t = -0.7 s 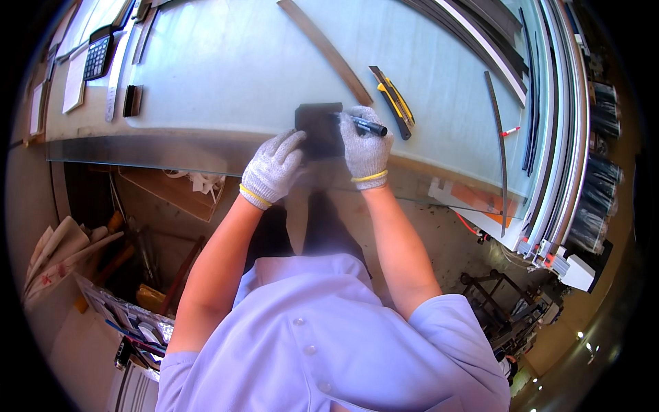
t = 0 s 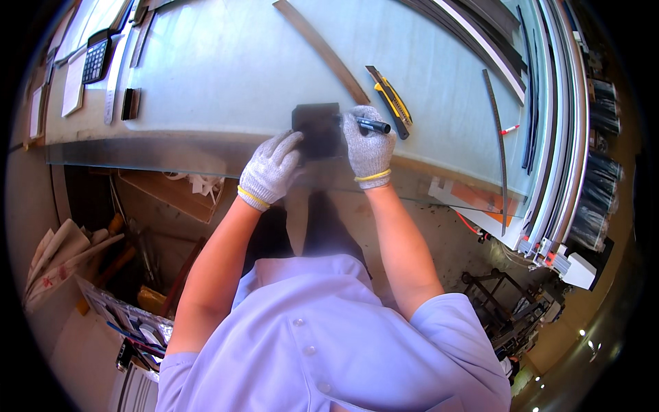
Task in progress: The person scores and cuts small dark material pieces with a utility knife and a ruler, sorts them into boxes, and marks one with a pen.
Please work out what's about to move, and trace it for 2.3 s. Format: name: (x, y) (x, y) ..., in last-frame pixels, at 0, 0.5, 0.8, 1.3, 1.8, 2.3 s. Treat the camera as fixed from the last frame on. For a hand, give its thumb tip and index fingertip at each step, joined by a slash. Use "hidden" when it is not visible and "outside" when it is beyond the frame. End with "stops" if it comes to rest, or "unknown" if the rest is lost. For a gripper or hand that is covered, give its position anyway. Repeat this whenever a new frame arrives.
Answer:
black marker pen: (366, 123) (371, 119) (375, 141) (334, 150) stops
right hand: (346, 116)/(350, 115) (352, 113)/(356, 110) (354, 130)/(354, 127) (318, 144)/(320, 135) stops

